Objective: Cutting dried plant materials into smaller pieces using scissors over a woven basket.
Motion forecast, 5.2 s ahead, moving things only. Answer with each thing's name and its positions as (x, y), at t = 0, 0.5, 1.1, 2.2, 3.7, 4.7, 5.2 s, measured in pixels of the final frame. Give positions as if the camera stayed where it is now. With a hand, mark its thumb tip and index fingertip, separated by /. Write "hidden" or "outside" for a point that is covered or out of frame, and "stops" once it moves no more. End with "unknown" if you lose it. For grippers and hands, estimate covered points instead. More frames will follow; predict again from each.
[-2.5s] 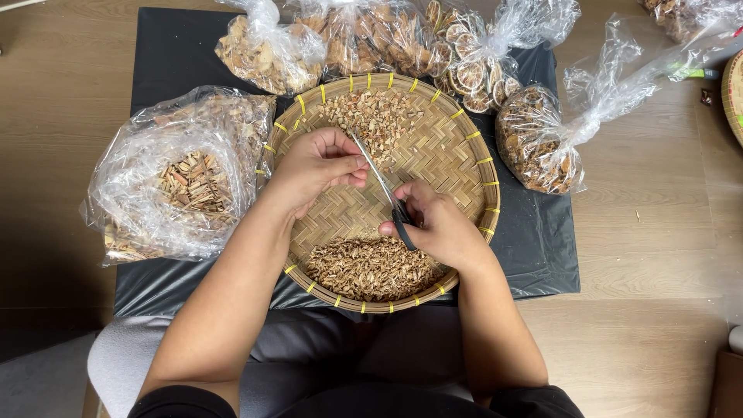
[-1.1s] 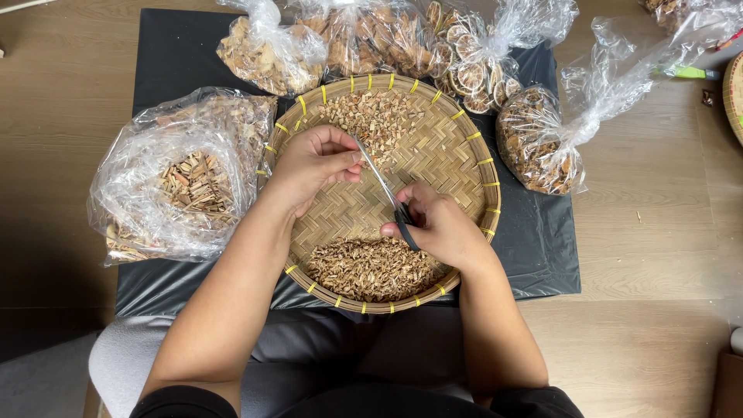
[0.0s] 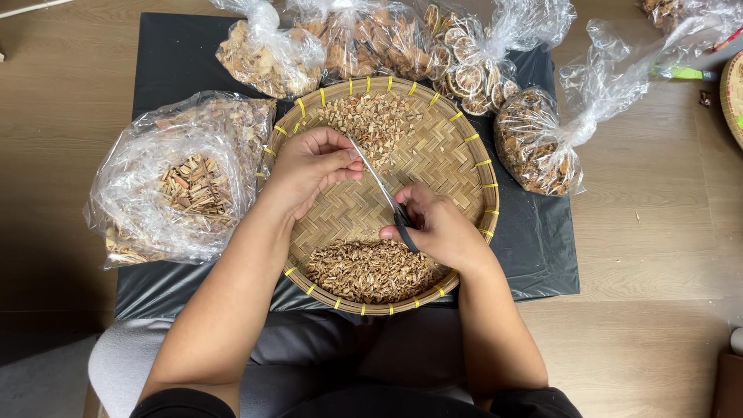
black-handled scissors: (388, 196) (389, 197) (389, 196) (389, 197) (390, 193) (396, 181) (392, 188)
pale dried root slice: (360, 159) (362, 163) (361, 163) (357, 159) (344, 135) (347, 138) (348, 141)
left hand: (356, 154)/(355, 148) (359, 159)/(357, 154) (355, 159)/(355, 154) (354, 162)/(341, 145) (341, 143)/(335, 119) (333, 151)/(340, 119) (341, 146)/(338, 120)
right hand: (383, 233)/(397, 206) (386, 228)/(396, 204) (389, 226)/(398, 204) (385, 232)/(399, 207) (386, 228)/(405, 199) (402, 214)/(410, 192) (388, 230)/(407, 199)

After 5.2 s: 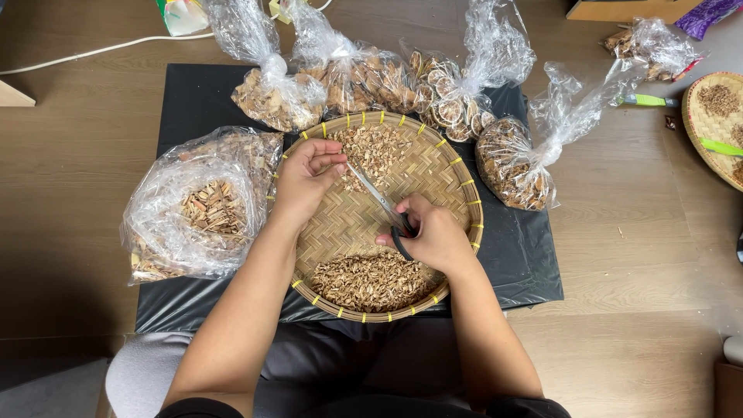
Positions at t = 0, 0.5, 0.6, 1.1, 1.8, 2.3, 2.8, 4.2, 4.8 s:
black-handled scissors: (385, 206) (389, 207) (391, 204) (393, 208) (390, 212) (390, 213) (399, 199) (388, 190) (387, 185)
left hand: (339, 171)/(336, 148) (348, 172)/(343, 153) (349, 167)/(345, 156) (349, 172)/(350, 170) (348, 173)/(349, 172) (349, 178)/(351, 176) (344, 179)/(355, 150) (221, 202)/(215, 190) (211, 199)/(214, 189)
right hand: (383, 243)/(399, 215) (388, 235)/(401, 214) (389, 234)/(402, 212) (388, 234)/(402, 213) (380, 242)/(397, 219) (386, 239)/(397, 220) (394, 223)/(409, 202) (387, 223)/(408, 193) (389, 222)/(410, 192)

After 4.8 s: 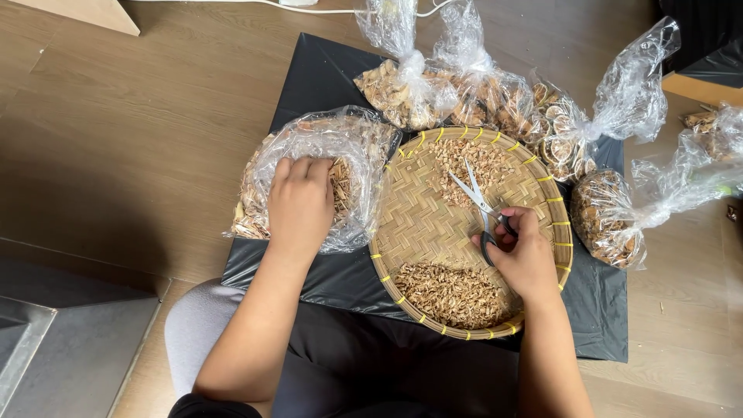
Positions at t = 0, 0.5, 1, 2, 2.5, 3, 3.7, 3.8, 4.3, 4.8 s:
black-handled scissors: (483, 207) (486, 210) (510, 219) (490, 231) (488, 231) (490, 230) stops
reddish dried root slice: hidden (339, 175) (495, 204) (470, 202) (466, 196) (472, 194) stops
left hand: (320, 176)/(326, 167) (335, 182)/(340, 169) (493, 207)/(491, 198) (471, 203)/(467, 195) (464, 193)/(459, 186) (470, 191)/(467, 185) stops
right hand: (476, 242)/(504, 219) (477, 242)/(505, 219) (490, 244)/(513, 220) (483, 260)/(496, 238) stops

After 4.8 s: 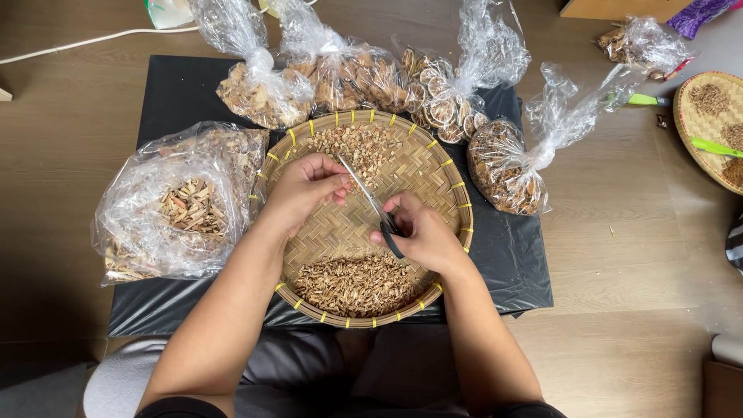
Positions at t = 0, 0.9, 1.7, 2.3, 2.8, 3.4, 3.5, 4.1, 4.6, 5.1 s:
black-handled scissors: (375, 206) (375, 207) (384, 188) (375, 186) (376, 189) stops
right hand: (372, 238)/(386, 213) (373, 241)/(385, 211) (384, 216)/(387, 192) (378, 214)/(383, 188) (381, 218)/(384, 192) stops

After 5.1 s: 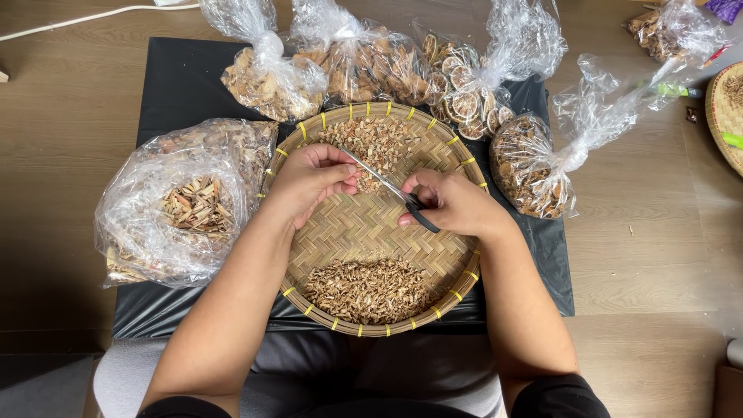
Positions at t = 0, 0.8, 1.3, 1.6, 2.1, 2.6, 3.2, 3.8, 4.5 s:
black-handled scissors: (397, 192) (395, 192) (393, 192) (394, 193) (395, 195) (393, 195) (395, 195) (396, 193) (405, 178)
left hand: (355, 170)/(355, 164) (358, 172)/(355, 165) (362, 174)/(360, 170) (362, 173)/(361, 170) (360, 174)/(359, 171) (358, 173)/(358, 168) (361, 173)/(360, 172) (360, 170)/(362, 169) (360, 185)/(359, 177)
right hand: (402, 223)/(404, 196) (398, 224)/(403, 198) (395, 224)/(401, 195) (396, 226)/(402, 197) (400, 225)/(405, 199) (393, 228)/(402, 199) (395, 231)/(403, 199) (399, 223)/(403, 196) (404, 214)/(412, 177)

